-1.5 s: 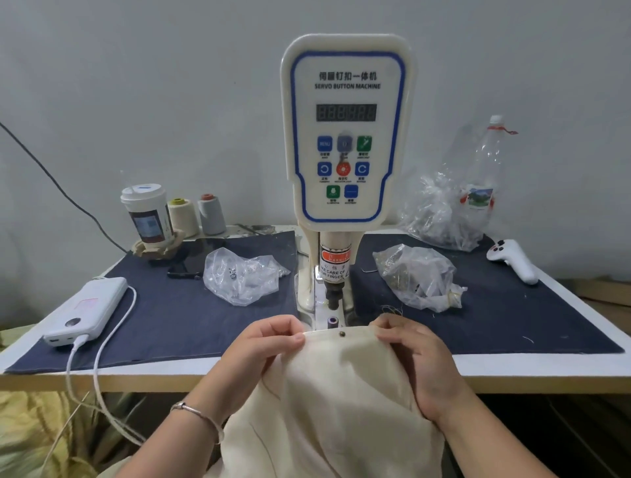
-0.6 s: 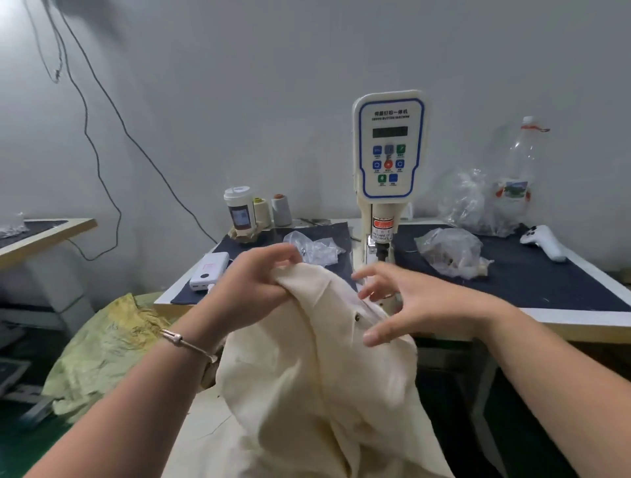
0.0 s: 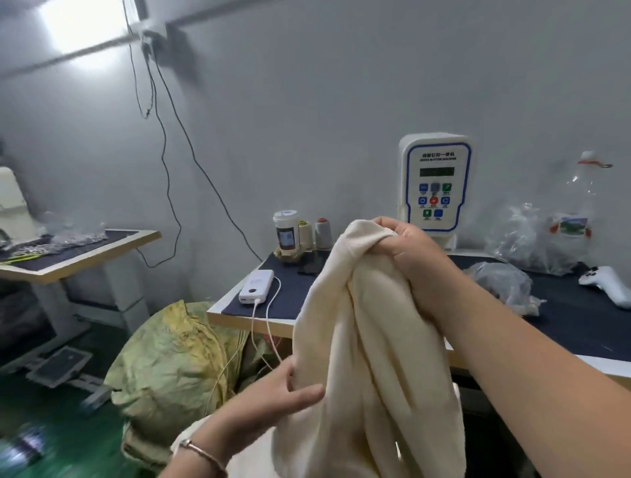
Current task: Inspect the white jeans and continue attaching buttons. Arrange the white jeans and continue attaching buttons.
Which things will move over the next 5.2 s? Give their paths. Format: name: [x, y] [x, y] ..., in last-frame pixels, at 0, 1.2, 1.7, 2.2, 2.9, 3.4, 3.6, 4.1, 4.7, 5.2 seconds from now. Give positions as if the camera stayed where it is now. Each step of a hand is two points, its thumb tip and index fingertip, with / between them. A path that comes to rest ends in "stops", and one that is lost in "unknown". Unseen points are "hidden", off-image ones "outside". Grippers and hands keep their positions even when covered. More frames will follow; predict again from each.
white jeans: [370, 355] [269, 340] [243, 296] [23, 356] outside outside outside outside outside [272, 420]
left hand: [336, 396]/[324, 361] [311, 448]/[254, 382] [152, 291]/[157, 286] outside outside/[172, 470] outside outside outside outside [416, 419]/[425, 437]
right hand: [353, 243]/[349, 235] [259, 279]/[243, 284] [268, 236]/[250, 238] [175, 320]/[165, 318] [280, 436]/[288, 432] [277, 412]/[275, 388] [289, 426]/[279, 408] outside outside [476, 411]/[495, 423]

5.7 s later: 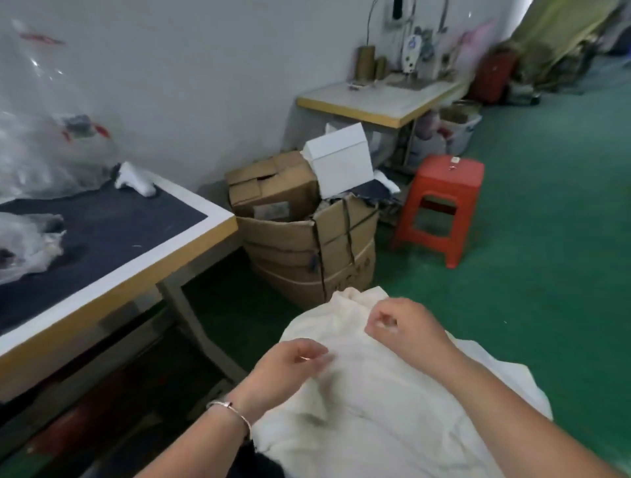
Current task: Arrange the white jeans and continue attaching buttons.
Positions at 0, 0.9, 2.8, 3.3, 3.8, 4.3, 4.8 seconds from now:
white jeans: [389, 404] [340, 356] hidden hidden outside outside hidden
left hand: [326, 356]/[332, 360] [296, 337]/[299, 347] unknown
right hand: [362, 326]/[368, 327] [368, 398]/[368, 389] unknown

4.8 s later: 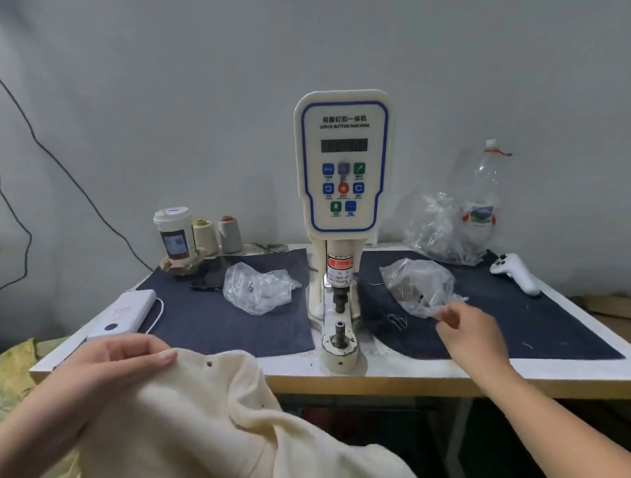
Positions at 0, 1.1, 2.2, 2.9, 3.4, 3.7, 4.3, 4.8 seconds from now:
white jeans: [212, 429] [271, 379] [290, 412] [292, 416] [294, 413] [290, 404] [285, 403] [290, 412]
left hand: [181, 372]/[166, 383] [265, 324]/[257, 339] [258, 324]/[252, 339] stops
right hand: [441, 321]/[433, 317] [420, 298]/[420, 297] [426, 300]/[424, 305] [428, 300]/[429, 301] [428, 299]/[428, 301] [420, 296]/[421, 300] [425, 300]/[422, 302] [428, 302]/[422, 306]

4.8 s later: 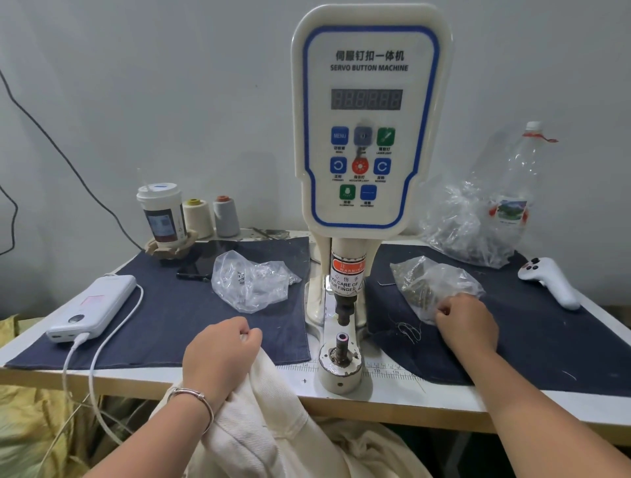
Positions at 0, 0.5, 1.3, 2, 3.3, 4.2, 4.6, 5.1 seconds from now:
white jeans: [276, 434] [275, 435] [273, 440] [269, 417] [272, 441] [267, 417] [266, 419] [254, 415]
small metal button cap: hidden hidden hidden [451, 306] [348, 327] [345, 324] hidden hidden
left hand: [243, 325]/[237, 342] [243, 325]/[235, 344] [243, 324]/[236, 343] [243, 326]/[236, 344] [241, 328]/[234, 344] [244, 325]/[238, 343] [243, 326]/[238, 343] [264, 326]/[242, 341]
right hand: [446, 311]/[438, 314] [440, 311]/[444, 312] [436, 307]/[434, 308] [452, 304]/[450, 311] [349, 331]/[349, 331] [346, 332]/[342, 326] [327, 359]/[319, 349] [267, 288]/[262, 288]

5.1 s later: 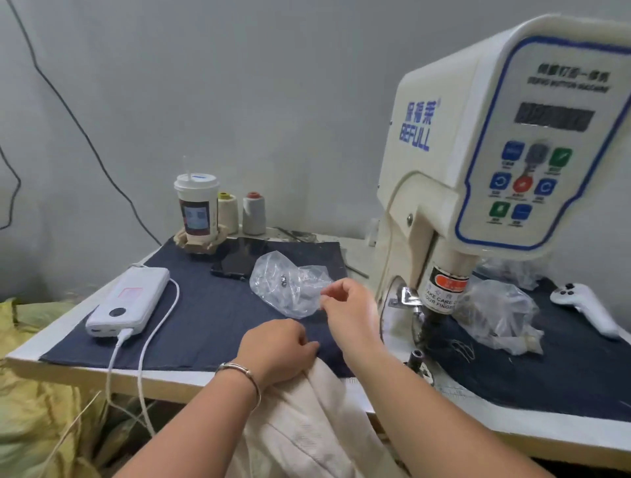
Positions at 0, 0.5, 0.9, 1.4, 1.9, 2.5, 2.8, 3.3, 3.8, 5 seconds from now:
white jeans: [311, 429] [306, 417] [306, 417] [306, 414] [303, 425] [319, 457] [337, 458] [330, 458] [333, 467] outside
small metal button back: hidden hidden hidden hidden hidden [395, 375] [430, 349] [419, 348] [421, 356] [421, 356]
left hand: [316, 334]/[295, 348] [313, 332]/[291, 348] [313, 332]/[292, 349] [314, 331]/[294, 348] [313, 332]/[292, 349] [309, 334]/[291, 356] [308, 335]/[290, 357] [308, 336]/[291, 357] [312, 336]/[296, 358] outside
right hand: [326, 295]/[322, 295] [292, 283]/[285, 278] [297, 278]/[289, 282] [292, 281]/[276, 283] [293, 262]/[286, 267] [395, 374]/[392, 380] [432, 353]/[433, 358] [416, 347]/[428, 354] [446, 356]/[443, 351] outside

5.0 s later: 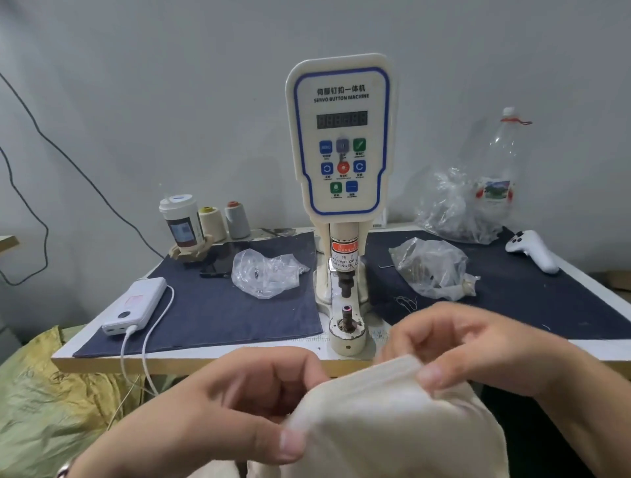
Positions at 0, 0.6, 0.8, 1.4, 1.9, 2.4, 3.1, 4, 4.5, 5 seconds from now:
white jeans: [389, 429] [359, 370] [358, 367] [354, 368] [355, 374] [355, 370] [352, 366] outside outside outside
small metal button cap: hidden hidden hidden hidden hidden hidden [346, 306] [310, 371] outside outside
left hand: [312, 438]/[331, 413] [319, 313]/[310, 322] [323, 306]/[316, 315] [325, 309]/[320, 320] [324, 312]/[319, 322] [323, 312]/[319, 323] [323, 312]/[319, 320] [324, 462]/[313, 448] outside outside
right hand: [413, 383]/[413, 378] [372, 308]/[382, 314] [376, 305]/[388, 312] [377, 310]/[387, 315] [377, 310]/[387, 316] [379, 310]/[388, 317] [378, 309]/[385, 315] [339, 351]/[317, 341] outside/[371, 465] outside

